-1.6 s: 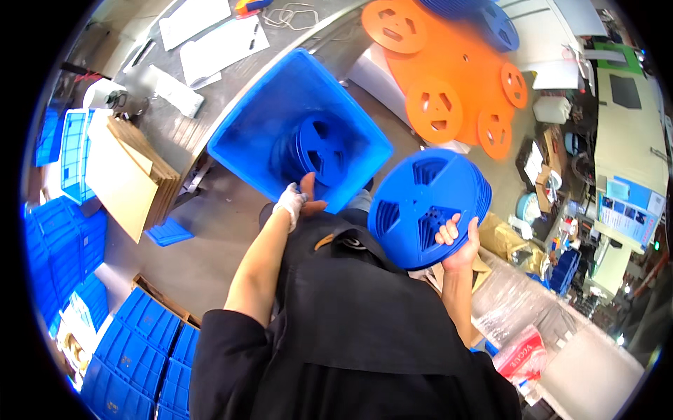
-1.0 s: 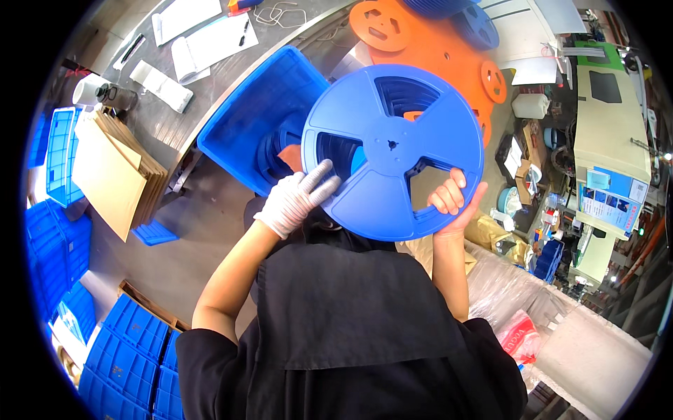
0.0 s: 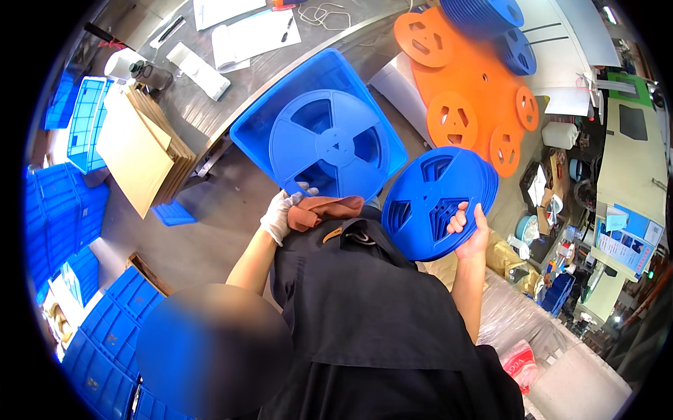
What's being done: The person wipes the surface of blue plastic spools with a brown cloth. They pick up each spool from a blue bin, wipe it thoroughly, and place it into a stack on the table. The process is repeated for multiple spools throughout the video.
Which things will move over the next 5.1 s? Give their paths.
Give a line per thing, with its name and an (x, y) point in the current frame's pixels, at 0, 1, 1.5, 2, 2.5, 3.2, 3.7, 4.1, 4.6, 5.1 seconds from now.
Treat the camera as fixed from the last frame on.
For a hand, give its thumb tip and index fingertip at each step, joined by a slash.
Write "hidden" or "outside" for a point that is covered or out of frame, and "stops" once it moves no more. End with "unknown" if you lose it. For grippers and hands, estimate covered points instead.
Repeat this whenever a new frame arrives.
brown cloth: (319, 211) (365, 178) (335, 211) (317, 211) (321, 195) (334, 163) (314, 225) (321, 215) (334, 186) (376, 130)
small stack of blue spools: (439, 203) (428, 176) (458, 191) (440, 210) (445, 210) (425, 176) (452, 199) (438, 216) (453, 198) (418, 172)
blue plastic spool: hidden (425, 169) (371, 149) (352, 155) (346, 148) hidden hidden hidden hidden hidden
blue plastic spool: hidden hidden hidden hidden hidden (421, 170) (361, 142) (343, 142) (348, 146) hidden
blue plastic spool: hidden hidden hidden hidden hidden hidden hidden hidden (445, 196) (412, 171)
left hand: (300, 192)/(305, 185) (345, 211)/(365, 196) (324, 208)/(331, 196) (311, 195)/(316, 186) (326, 195)/(328, 183) (341, 205)/(358, 189) (311, 199)/(318, 188) (316, 186)/(320, 178) (329, 179)/(325, 173) (380, 187)/(395, 159)
right hand: (481, 203)/(463, 205) (516, 218)/(493, 217) (494, 188)/(463, 181) (480, 206)/(460, 211) (482, 218)/(460, 220) (511, 199)/(483, 188) (469, 193)/(452, 199) (468, 215)/(449, 218) (502, 231)/(479, 223) (495, 216)/(471, 219)

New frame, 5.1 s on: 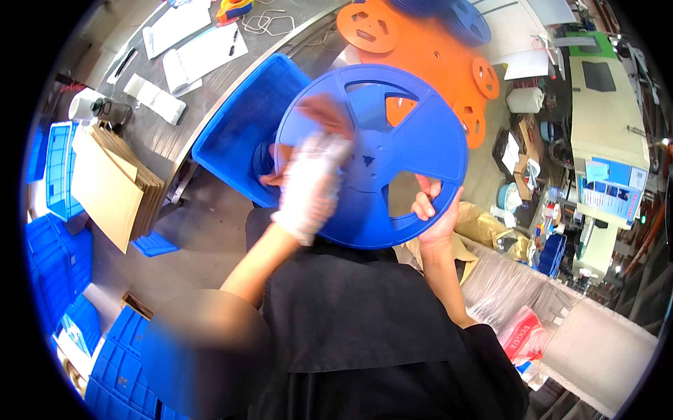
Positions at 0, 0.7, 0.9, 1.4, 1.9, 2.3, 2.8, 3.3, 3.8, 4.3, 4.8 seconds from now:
brown cloth: (321, 121) (261, 172) (261, 189) (291, 224) (281, 226) (288, 214) (281, 184) (301, 144) (293, 224) (284, 223) hidden
small stack of blue spools: (373, 156) (395, 153) (388, 154) hidden hidden hidden hidden hidden hidden hidden hidden
blue plastic spool: (370, 157) (395, 140) (385, 144) (325, 139) (304, 144) (302, 150) (312, 149) hidden hidden hidden hidden
blue plastic spool: hidden hidden hidden (433, 181) (415, 191) (416, 186) (407, 160) (392, 157) (343, 153) (309, 154) (310, 145)
left hand: (334, 176)/(344, 146) (286, 187)/(303, 166) (302, 194)/(323, 172) (282, 194)/(293, 190) (267, 196)/(275, 192) (281, 183)/(283, 183) (273, 176)/(266, 158) (311, 185)/(330, 168) (290, 191)/(299, 188) (278, 190)/(282, 189) (296, 178)/(294, 173)
right hand: (462, 185)/(436, 192) (488, 176)/(461, 174) (485, 172)/(454, 168) (441, 180)/(429, 186) (447, 189)/(431, 196) (455, 197)/(436, 199) (478, 201)/(457, 204) (474, 186)/(448, 181) (478, 184)/(457, 173) (378, 173)/(369, 175) (328, 177)/(329, 177)

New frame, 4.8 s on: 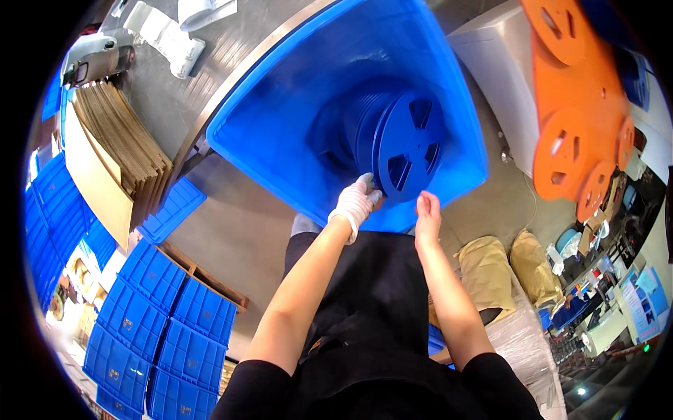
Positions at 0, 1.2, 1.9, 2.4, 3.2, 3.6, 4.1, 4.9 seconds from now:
brown cloth: hidden (346, 145) (373, 163) (385, 166) (401, 152) (315, 175) (295, 168) (409, 230)
large blue plastic bin: (352, 121) (352, 121) (352, 121) (352, 121) (352, 121) (366, 110) (359, 105) (373, 115)
long stack of blue spools: (376, 134) (394, 139) (420, 119) (414, 120) (391, 129) stops
left hand: (374, 190)/(373, 178) (352, 125)/(343, 133) (377, 148)/(376, 144) (383, 152)/(376, 143) (395, 160)/(383, 145) (306, 169)/(303, 168) (284, 160)/(278, 159) (415, 245)/(411, 229)
right hand: (418, 199)/(418, 195) (382, 196)/(377, 197) (459, 138)/(480, 111) (389, 80)/(394, 62) (419, 73)/(411, 48) (456, 53)/(460, 52) (451, 47)/(456, 44) (412, 236)/(409, 215)

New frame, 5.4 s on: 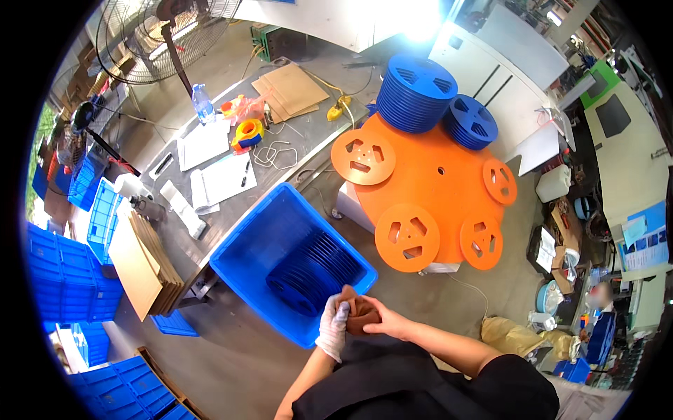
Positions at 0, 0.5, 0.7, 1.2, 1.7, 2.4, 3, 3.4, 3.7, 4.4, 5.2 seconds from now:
brown cloth: (359, 312) (381, 282) (362, 237) (348, 324) (369, 313) (360, 290) (290, 253) (301, 258) (290, 283) (305, 324) (284, 366)
thick stack of blue spools: (419, 86) (419, 86) (419, 86) (413, 87) (415, 97) (430, 118) (401, 232) (373, 281) (371, 280) (367, 262) (392, 264)
blue plastic spool: hidden hidden hidden hidden hidden hidden (392, 224) (338, 312) (326, 321) (327, 297) (261, 317)
left hand: (345, 303)/(345, 296) (348, 272)/(379, 278) (353, 250)/(361, 248) (350, 330)/(347, 322) (363, 321)/(360, 321) (358, 297)/(353, 298) (307, 272)/(292, 262) (339, 306)/(321, 279) (316, 315)/(307, 297) (320, 356)/(317, 338) (266, 367)/(267, 360)
right hand: (364, 322)/(360, 299) (368, 290)/(363, 279) (391, 282)/(371, 265) (384, 88)/(394, 79) (376, 107)/(381, 109) (420, 133)/(418, 130) (478, 221)/(460, 223) (424, 309)/(401, 306) (404, 325)/(385, 317) (402, 275)/(377, 273) (421, 269)/(398, 265)

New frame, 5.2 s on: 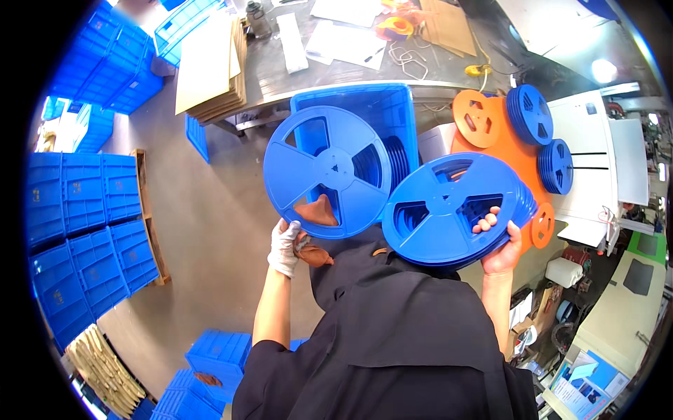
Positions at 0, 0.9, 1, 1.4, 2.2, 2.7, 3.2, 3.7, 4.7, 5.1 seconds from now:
brown cloth: (314, 229) (325, 231) (331, 204) (388, 185) (351, 227) (328, 237) (352, 222) (377, 205) (357, 227) (359, 240)
thick stack of blue spools: (457, 210) (453, 210) (459, 210) (460, 207) (469, 209) (466, 218) (468, 225) (475, 213) (459, 215) (468, 217)
blue plastic spool: hidden hidden hidden (454, 205) (377, 169) (354, 181) (321, 182) hidden hidden hidden
blue plastic spool: hidden hidden hidden hidden hidden hidden hidden (474, 207) (451, 208) (370, 157)
left hand: (297, 219)/(299, 214) (325, 196)/(319, 191) (333, 192)/(329, 185) (369, 228)/(391, 211) (344, 221)/(351, 211) (317, 225)/(322, 216) (329, 208)/(327, 201) (390, 233)/(409, 216) (375, 248)/(390, 238) (342, 211)/(347, 208)
right hand: (512, 222)/(495, 208) (509, 233)/(491, 219) (515, 244)/(497, 230) (528, 250)/(510, 241) (510, 209)/(493, 202) (509, 222)/(495, 214) (507, 236)/(494, 226) (537, 260)/(526, 254) (527, 248)/(507, 235) (518, 227)/(503, 214)

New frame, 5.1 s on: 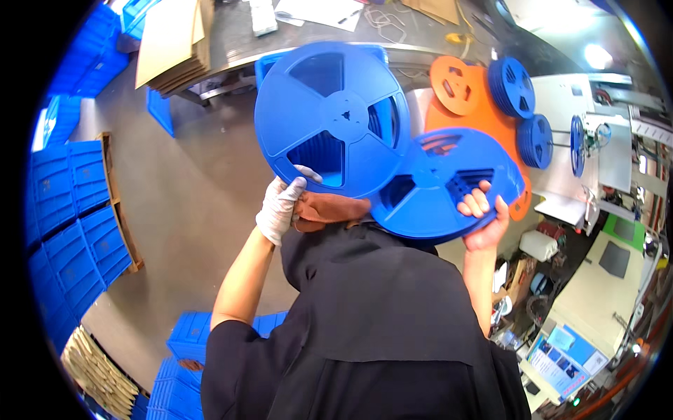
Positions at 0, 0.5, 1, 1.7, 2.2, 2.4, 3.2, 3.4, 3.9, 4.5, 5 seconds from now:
brown cloth: (326, 210) (296, 209) (305, 199) (318, 185) (339, 176) (339, 178) (317, 195) (345, 196) (323, 182) (348, 213) (297, 230)
thick stack of blue spools: (447, 185) (443, 185) (445, 178) (441, 172) (441, 171) (441, 171) (435, 173) (437, 173) (438, 175) (452, 176) (444, 186)
blue plastic spool: (336, 119) (287, 139) (292, 135) hidden hidden hidden hidden hidden hidden hidden hidden
blue plastic spool: hidden hidden (439, 174) (428, 168) (426, 169) (425, 169) (422, 169) (423, 169) (431, 169) (378, 163) (323, 145)
left hand: (306, 179)/(311, 176) (282, 185)/(283, 181) (313, 167)/(308, 148) (360, 208)/(366, 206) (367, 214)/(365, 212) (371, 213)/(367, 211) (345, 214)/(365, 200) (349, 219)/(370, 213) (341, 208)/(357, 192) (337, 208)/(348, 197) (277, 204)/(283, 193)
right hand: (502, 199)/(486, 183) (499, 199)/(485, 186) (508, 216)/(494, 207) (504, 222)/(484, 212) (497, 222)/(477, 216) (494, 223)/(475, 214) (495, 220)/(479, 214) (495, 221)/(478, 215) (512, 207)/(497, 203) (505, 157)/(473, 144) (493, 181)/(479, 169)

